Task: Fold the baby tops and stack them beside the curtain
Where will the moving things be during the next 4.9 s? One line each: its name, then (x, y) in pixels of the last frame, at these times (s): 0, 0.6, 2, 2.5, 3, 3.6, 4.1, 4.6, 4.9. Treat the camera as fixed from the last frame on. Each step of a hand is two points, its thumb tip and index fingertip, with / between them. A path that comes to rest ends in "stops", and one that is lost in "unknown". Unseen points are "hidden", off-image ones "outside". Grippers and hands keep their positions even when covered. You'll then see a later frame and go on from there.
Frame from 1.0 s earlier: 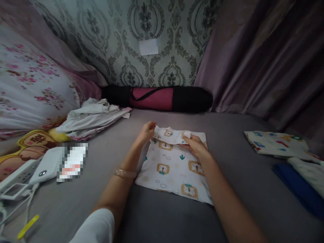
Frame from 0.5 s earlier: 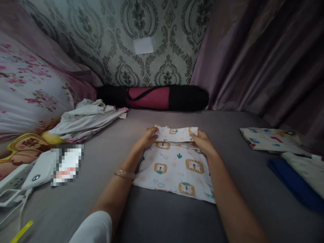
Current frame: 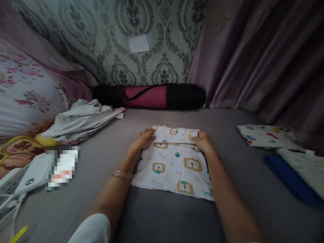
left hand: (154, 138)/(155, 131) (161, 133)/(161, 127) (167, 140)/(166, 132) (159, 127)/(158, 124) (147, 134)/(149, 130) (143, 136)/(147, 131) (142, 137)/(146, 135) (161, 142)/(163, 139) (181, 194)/(189, 184)
right hand: (192, 138)/(192, 137) (170, 136)/(168, 131) (184, 137)/(187, 130) (173, 139)/(174, 132) (162, 140)/(163, 132) (150, 135)/(152, 128) unknown

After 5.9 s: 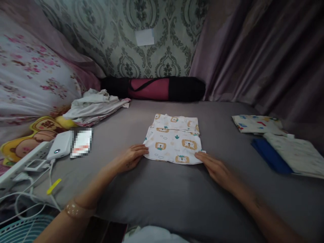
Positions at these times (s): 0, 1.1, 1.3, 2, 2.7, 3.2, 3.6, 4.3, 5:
white lion-print baby top: (174, 140) (177, 140) (176, 137) (175, 133) stops
right hand: (207, 164)/(194, 157) (211, 151)/(202, 149) (204, 134)/(199, 132) (198, 126)/(197, 124) (203, 145)/(203, 145) (201, 142)/(201, 137) (205, 144)/(206, 143) (185, 129)/(186, 122) (181, 128)/(183, 121)

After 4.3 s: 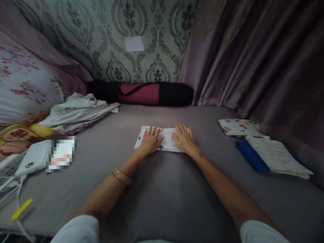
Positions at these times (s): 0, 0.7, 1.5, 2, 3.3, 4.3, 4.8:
left hand: (162, 138)/(160, 130) (153, 136)/(152, 131) (143, 135)/(146, 130) (138, 133)/(142, 129) (135, 130)/(137, 127) (153, 137)/(148, 130) (153, 136)/(147, 130)
right hand: (174, 134)/(176, 126) (171, 133)/(173, 126) (160, 135)/(163, 128) (150, 135)/(153, 128) (142, 132)/(145, 126) (175, 137)/(179, 130) (175, 137)/(178, 130)

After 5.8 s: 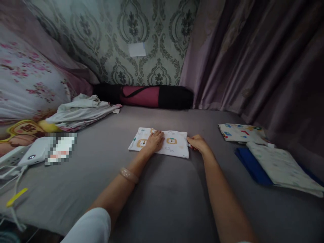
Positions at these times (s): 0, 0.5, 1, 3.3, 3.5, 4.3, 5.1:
white lion-print baby top: (161, 142) (161, 143) (161, 143) (147, 138) stops
left hand: (163, 138)/(164, 135) (164, 139)/(164, 136) (162, 139)/(163, 135) (136, 131)/(138, 133) (136, 129)/(138, 134) (138, 136)/(138, 130) unknown

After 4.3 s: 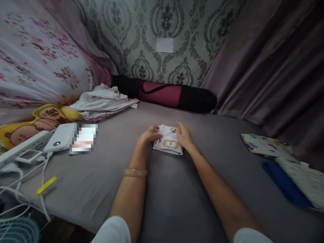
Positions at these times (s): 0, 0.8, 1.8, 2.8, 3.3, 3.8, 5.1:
white lion-print baby top: (169, 140) (169, 139) (169, 141) (171, 140) (170, 127) (187, 130) (189, 139)
right hand: (178, 128)/(176, 123) (168, 131)/(171, 125) (175, 123)/(170, 124) (189, 126)/(182, 129) (187, 124)/(179, 124) (188, 120)/(184, 119) (196, 138)/(198, 130)

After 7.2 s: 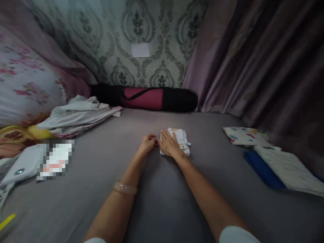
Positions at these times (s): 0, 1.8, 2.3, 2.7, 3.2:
white lion-print baby top: (175, 142) (169, 145) (177, 146) (213, 140) (264, 133)
right hand: (158, 140)/(158, 132) (178, 138)/(178, 133) (183, 140)/(183, 137) unknown

